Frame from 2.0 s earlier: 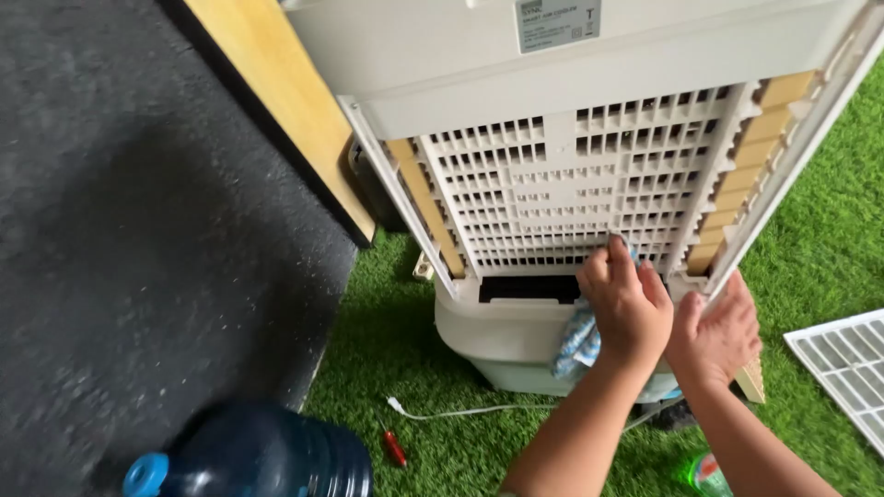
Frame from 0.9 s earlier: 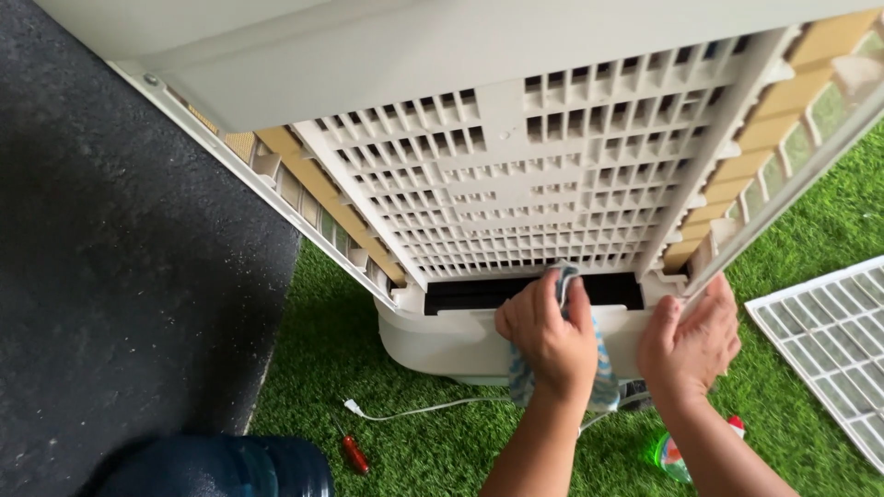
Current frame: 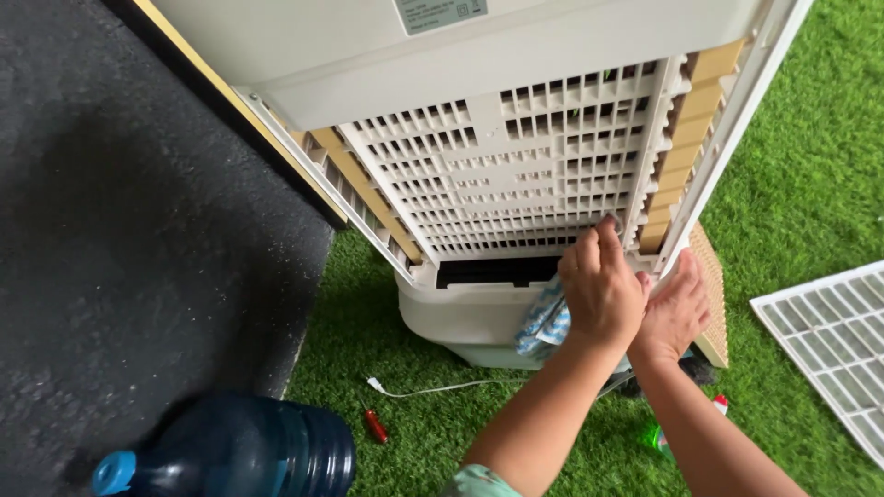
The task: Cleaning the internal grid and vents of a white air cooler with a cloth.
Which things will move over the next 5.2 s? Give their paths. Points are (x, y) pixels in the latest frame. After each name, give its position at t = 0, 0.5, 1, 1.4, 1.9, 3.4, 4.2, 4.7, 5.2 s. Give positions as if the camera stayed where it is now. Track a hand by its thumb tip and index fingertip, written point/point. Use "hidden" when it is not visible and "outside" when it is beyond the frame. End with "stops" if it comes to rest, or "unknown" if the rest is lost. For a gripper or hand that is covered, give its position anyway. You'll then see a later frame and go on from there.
blue and white zigzag cloth: (552, 315) (553, 315) (554, 320) (555, 304) (556, 315) (560, 322) (562, 333) (592, 339) (595, 325)
left hand: (640, 269)/(612, 220) (640, 263)/(614, 215) (635, 265)/(609, 234) (624, 239)/(619, 203) (628, 254)/(625, 223) (606, 265)/(605, 242) (622, 260)/(604, 248) (593, 282)/(589, 259) (597, 269)/(587, 236)

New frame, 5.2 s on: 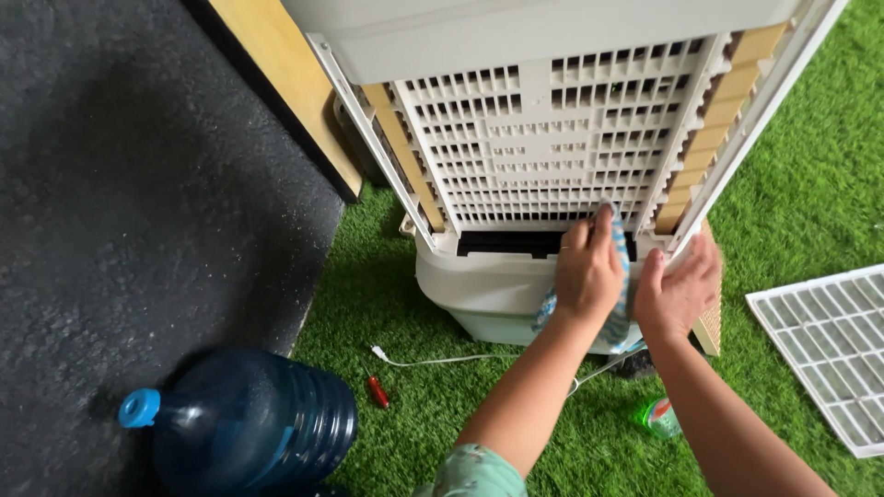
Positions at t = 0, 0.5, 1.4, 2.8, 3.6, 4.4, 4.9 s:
blue and white zigzag cloth: (608, 290) (584, 304) (563, 299) (552, 303) (543, 302) stops
left hand: (613, 238)/(606, 206) (584, 229)/(602, 202) (509, 262)/(501, 250) (505, 268)/(497, 251) stops
right hand: (652, 252)/(703, 238) (606, 251)/(605, 206) (558, 244)/(601, 210) (568, 236)/(592, 212) (556, 237)/(573, 211) (549, 234)/(569, 211) (549, 242)/(571, 211)

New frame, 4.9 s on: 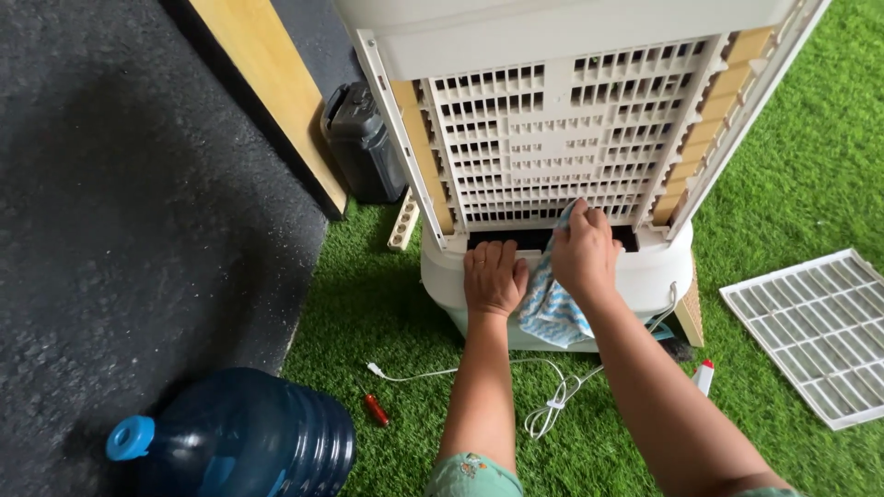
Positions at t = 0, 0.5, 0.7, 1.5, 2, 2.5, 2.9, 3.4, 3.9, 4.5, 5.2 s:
blue and white zigzag cloth: (552, 290) (557, 295) (549, 291) (552, 298) (548, 301) (536, 305) (541, 305) (549, 289) (565, 285) (556, 298) (541, 287)
right hand: (561, 231)/(580, 201) (571, 248)/(577, 218) (560, 237)/(567, 204) (562, 242)/(559, 204) (545, 238)/(552, 207) (544, 241)/(553, 215) (557, 253)/(567, 224) (557, 226)/(557, 213) (560, 208)/(568, 206) (563, 246)/(550, 234) (539, 206)/(576, 188)

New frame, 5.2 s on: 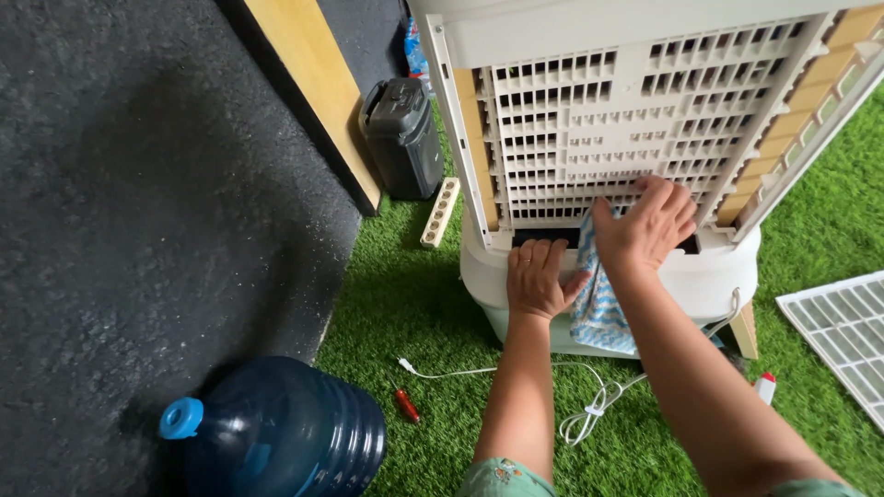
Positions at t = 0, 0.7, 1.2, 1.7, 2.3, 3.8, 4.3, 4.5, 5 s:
blue and white zigzag cloth: (601, 290) (594, 294) (610, 300) (617, 301) (601, 295) (651, 292) (683, 296) (667, 310) (660, 306)
right hand: (601, 204)/(646, 186) (602, 203)/(603, 203) (601, 218)/(604, 199) (618, 226)/(607, 203) (629, 255)/(621, 232) (683, 217)/(689, 203) (713, 227)/(711, 216) (688, 237)/(693, 228) (679, 233)/(690, 219)

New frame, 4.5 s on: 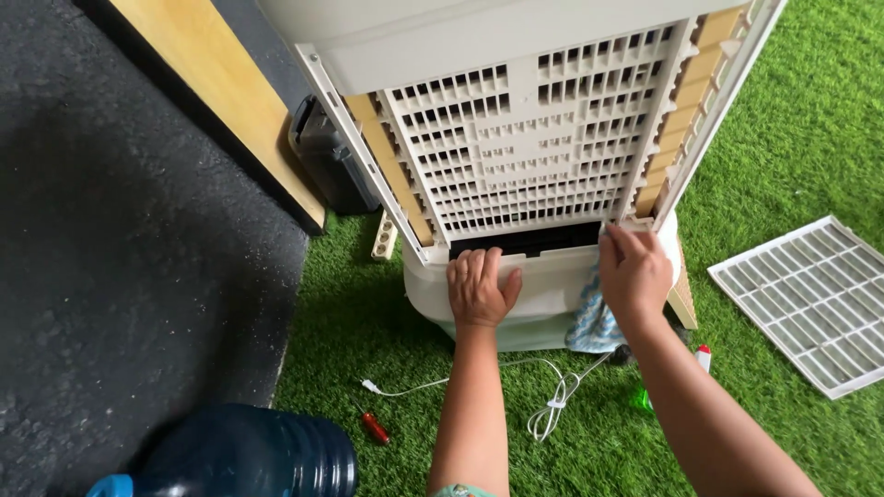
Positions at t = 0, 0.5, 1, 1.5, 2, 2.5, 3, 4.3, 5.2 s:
blue and white zigzag cloth: (597, 306) (593, 302) (591, 302) (590, 298) (588, 299) (589, 304) (579, 301) (577, 299) (585, 299)
right hand: (607, 237)/(612, 226) (601, 232)/(610, 217) (595, 246)/(608, 220) (602, 238)/(607, 213) (594, 238)/(596, 214) (598, 247)/(590, 229) (587, 243)/(589, 212) (593, 204)/(600, 205) (583, 218)/(585, 211)

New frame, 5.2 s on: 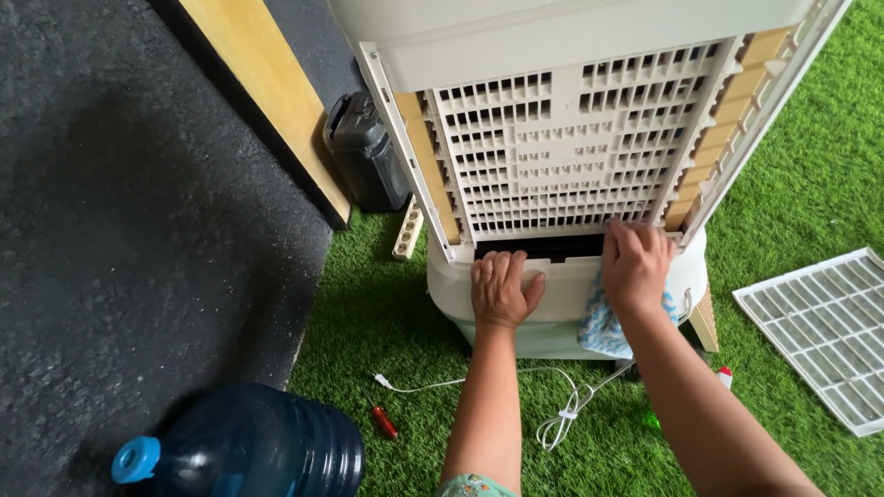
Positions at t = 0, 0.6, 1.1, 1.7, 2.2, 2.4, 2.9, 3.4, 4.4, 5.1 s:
right hand: (610, 230)/(613, 224) (605, 242)/(614, 225) (619, 243)/(618, 226) (619, 242)/(617, 227) (606, 262)/(612, 233) (597, 253)/(605, 236) (615, 229)/(623, 228) (598, 246)/(604, 226) (592, 244)/(594, 227) (594, 247)/(594, 225)

